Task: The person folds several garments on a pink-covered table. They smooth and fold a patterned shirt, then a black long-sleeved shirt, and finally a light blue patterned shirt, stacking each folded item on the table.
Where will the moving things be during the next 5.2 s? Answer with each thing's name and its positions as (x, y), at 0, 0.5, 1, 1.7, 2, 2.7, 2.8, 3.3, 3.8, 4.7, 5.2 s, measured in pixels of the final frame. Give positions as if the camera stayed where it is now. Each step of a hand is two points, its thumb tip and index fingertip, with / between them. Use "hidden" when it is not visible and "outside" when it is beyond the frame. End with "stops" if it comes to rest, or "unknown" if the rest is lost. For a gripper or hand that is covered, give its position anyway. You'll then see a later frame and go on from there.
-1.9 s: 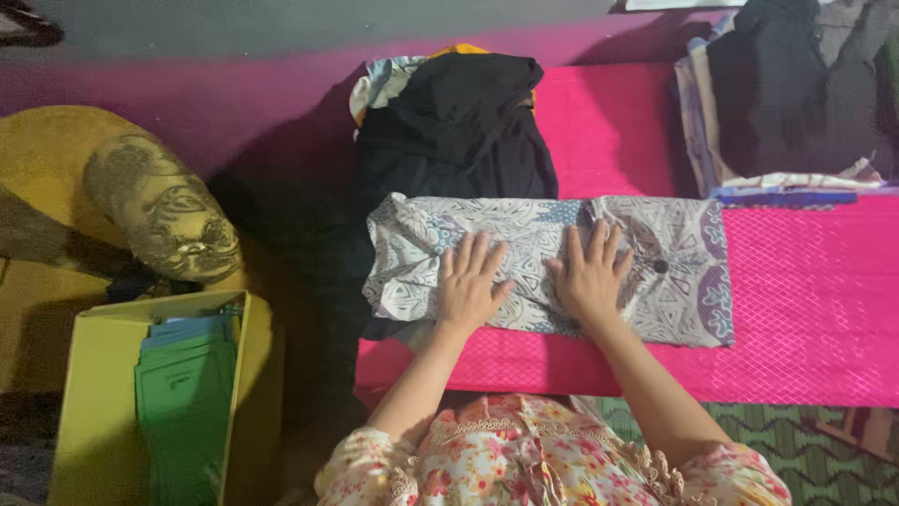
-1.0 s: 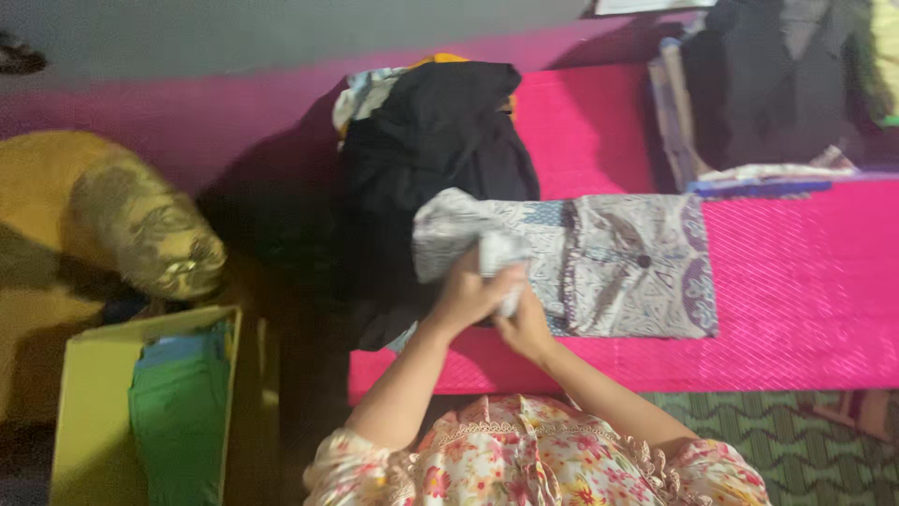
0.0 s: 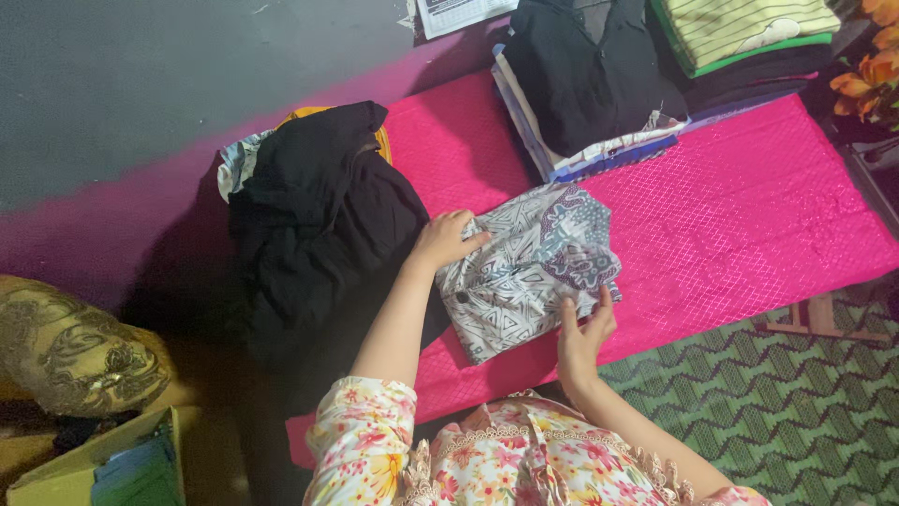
white patterned batik shirt: (527, 270) (488, 281) (467, 265) (464, 265) (468, 268) (461, 255) (461, 258) (464, 256) (508, 256) outside outside
left hand: (487, 237)/(469, 220) (433, 282)/(417, 271) (428, 264)/(412, 263) (467, 257)/(443, 226) (458, 257)/(429, 231) (466, 243)/(435, 215) (465, 245)/(434, 215) (447, 309)/(414, 287) (435, 309)/(421, 283) (586, 62)/(555, 22) (598, 62)/(581, 15)
right hand: (565, 305)/(604, 291) (538, 264)/(546, 226) (507, 205)/(514, 197) (476, 244)/(479, 203) (492, 245)/(500, 205) (471, 240)/(482, 197) (474, 242)/(483, 199) (525, 294)/(524, 262) (537, 273)/(518, 234) (633, 37)/outside (592, 48)/(597, 7)

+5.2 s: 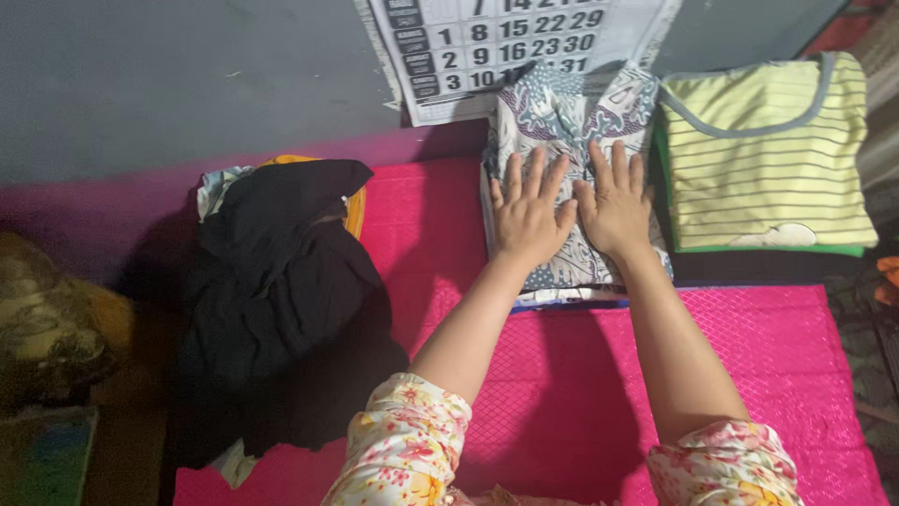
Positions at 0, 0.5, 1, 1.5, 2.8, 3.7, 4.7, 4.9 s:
white patterned batik shirt: (573, 171) (470, 192) (465, 245) stops
black long-sleeved shirt: (284, 306) (284, 306) (328, 295) (311, 338) (412, 266) (522, 237) (381, 309) (379, 302)
left hand: (575, 204)/(566, 155) (468, 254)/(470, 230) (282, 273)/(283, 247) (230, 240)/(220, 227) (115, 171)/(120, 145) (229, 45)/(238, 34) (270, 379)/(218, 365) (276, 372)/(271, 365)
right hand: (578, 186)/(596, 145) (498, 242)/(501, 204) (383, 282)/(365, 255) (348, 241)/(332, 206) (699, 224)/(696, 197) (612, 266)/(610, 234) (441, 396)/(436, 372) (447, 385)/(452, 365)

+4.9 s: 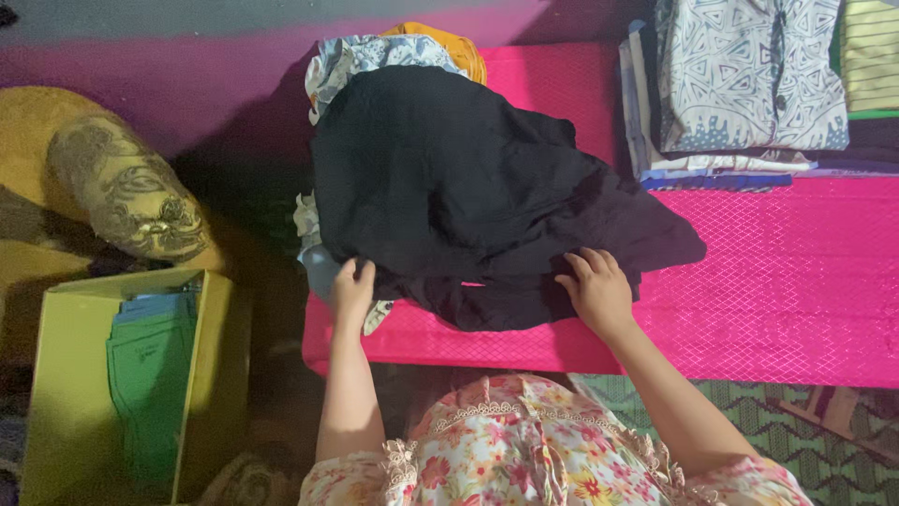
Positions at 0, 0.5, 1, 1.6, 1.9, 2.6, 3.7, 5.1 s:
black long-sleeved shirt: (471, 200) (461, 205) (455, 161) (520, 178) (485, 197) (475, 250) (481, 228) (486, 197)
left hand: (368, 261)/(358, 256) (388, 287)/(399, 273) (242, 135)/(259, 140) (283, 228)/(285, 209) (327, 273)/(333, 262) (318, 372)/(318, 350) (336, 320)/(339, 298) (380, 256)/(346, 248)
right hand: (562, 277)/(569, 258) (569, 259)/(577, 234) (710, 138)/(690, 117) (747, 258)/(729, 246) (661, 299)/(645, 283) (681, 390)/(670, 370) (616, 354)/(617, 318) (639, 279)/(656, 238)

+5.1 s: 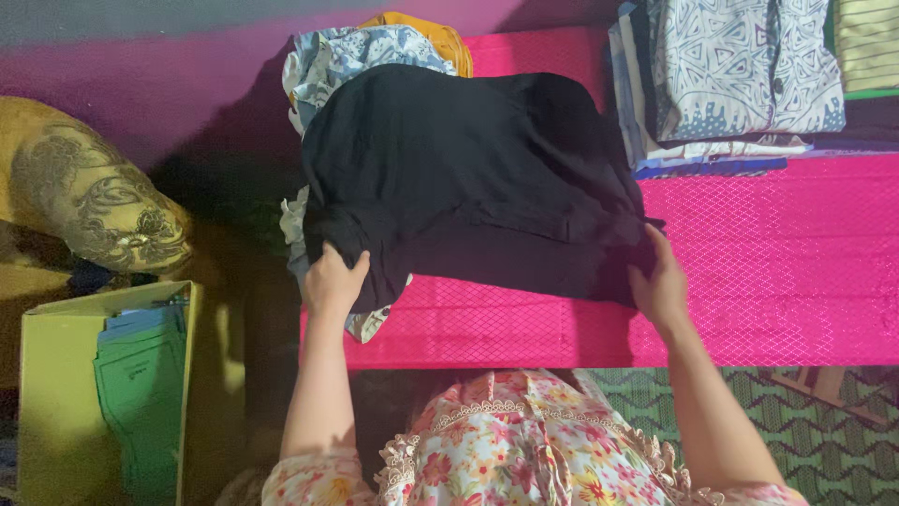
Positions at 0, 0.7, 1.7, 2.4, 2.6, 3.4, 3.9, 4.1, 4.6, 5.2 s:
black long-sleeved shirt: (475, 190) (494, 239) (514, 223) (508, 227) (495, 227) (503, 237) (510, 239) (512, 240) (490, 236) (485, 241)
left hand: (368, 255)/(333, 249) (386, 290)/(347, 278) (438, 262)/(430, 226) (388, 260)/(380, 244) (365, 321)/(339, 298) (372, 248)/(361, 251) (382, 240)/(384, 189) (388, 248)/(355, 172) (386, 285)/(374, 239) (298, 289)/(311, 272)
right hand: (633, 268)/(649, 225) (664, 257)/(663, 224) (640, 286)/(648, 258) (651, 286)/(667, 251) (630, 308)/(632, 268) (450, 314)/(436, 290) (420, 304)/(408, 284) (433, 253)/(416, 257) (494, 184)/(481, 185) (582, 221)/(584, 222)

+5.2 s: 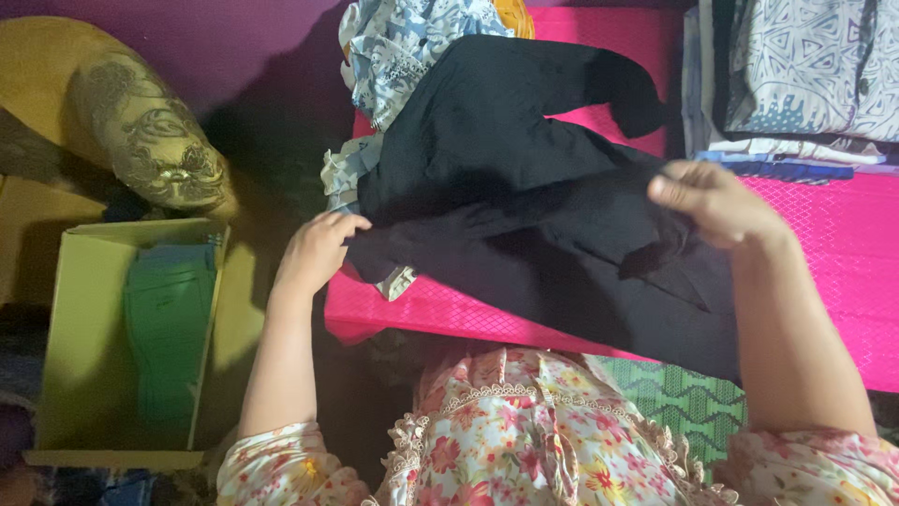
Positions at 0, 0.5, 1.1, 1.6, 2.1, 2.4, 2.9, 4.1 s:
black long-sleeved shirt: (541, 211) (537, 214) (553, 214) (556, 210) (559, 214) (555, 212) (580, 224) (555, 259)
left hand: (344, 242)/(360, 226) (338, 233)/(353, 226) (443, 248)/(444, 237) (458, 228)/(455, 211) (475, 214)/(465, 194) (484, 136)/(484, 114) (477, 58)/(459, 34) (421, 201)/(424, 194)
right hand: (647, 199)/(645, 201) (705, 262)/(703, 235) (713, 274)/(721, 271) (696, 292)/(719, 267) (747, 281)/(753, 276) (717, 220)/(739, 196) (816, 189)/(823, 185) (737, 236)/(718, 242)

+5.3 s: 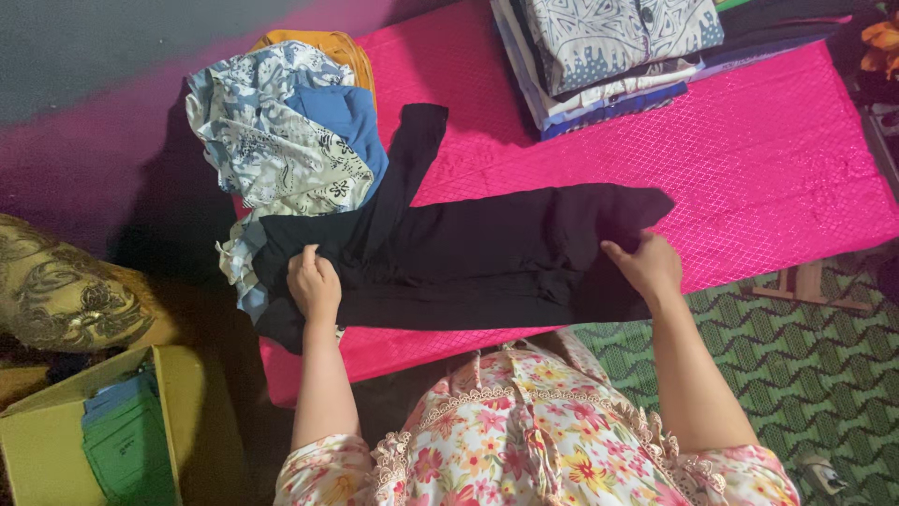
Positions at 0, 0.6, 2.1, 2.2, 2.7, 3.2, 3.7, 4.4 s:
black long-sleeved shirt: (464, 260) (521, 238) (492, 259) (499, 256) (496, 250) (499, 247) stops
left hand: (319, 257)/(318, 248) (356, 257)/(353, 248) (368, 239)/(368, 233) (364, 237)/(365, 231) (363, 252)/(360, 243) (343, 256)/(335, 244) (330, 241)/(322, 231) (353, 252)/(344, 247)
right hand: (605, 245)/(639, 241) (687, 180)/(693, 163) (498, 198)/(483, 190) (517, 202)/(504, 190) (627, 242)/(618, 213) (641, 202)/(643, 184) (641, 186)/(637, 171) (645, 199)/(659, 184)

